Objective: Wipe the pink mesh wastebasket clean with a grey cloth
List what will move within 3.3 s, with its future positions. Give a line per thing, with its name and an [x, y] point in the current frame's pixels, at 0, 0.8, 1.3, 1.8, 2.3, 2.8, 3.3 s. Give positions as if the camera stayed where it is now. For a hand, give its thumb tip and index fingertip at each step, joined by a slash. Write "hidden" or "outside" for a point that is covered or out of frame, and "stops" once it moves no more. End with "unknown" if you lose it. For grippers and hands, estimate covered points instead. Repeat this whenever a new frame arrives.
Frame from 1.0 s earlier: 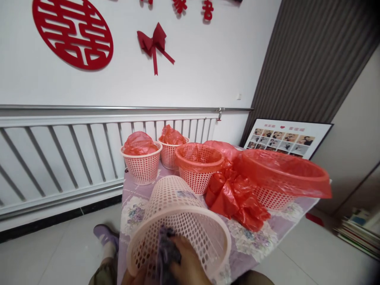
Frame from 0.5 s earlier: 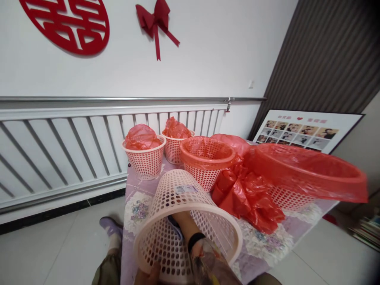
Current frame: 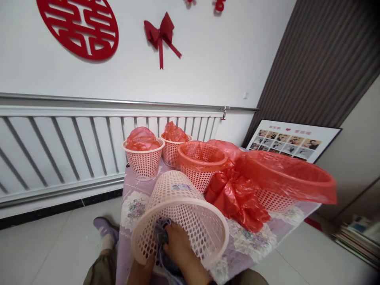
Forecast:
pink mesh wastebasket: [178, 218] [173, 220] [175, 220] [172, 217] [168, 223] [173, 229] [171, 229]
grey cloth: [164, 245] [170, 232] [163, 242] [155, 252] [150, 261] [156, 247] [161, 237]
left hand: [150, 250]/[151, 238] [140, 247]/[141, 236] [142, 247]/[142, 237] [145, 249]/[146, 238] [130, 222]/[129, 205] [136, 253]/[136, 236] [135, 253]/[135, 242]
right hand: [167, 245]/[165, 233] [169, 215]/[168, 196] unknown

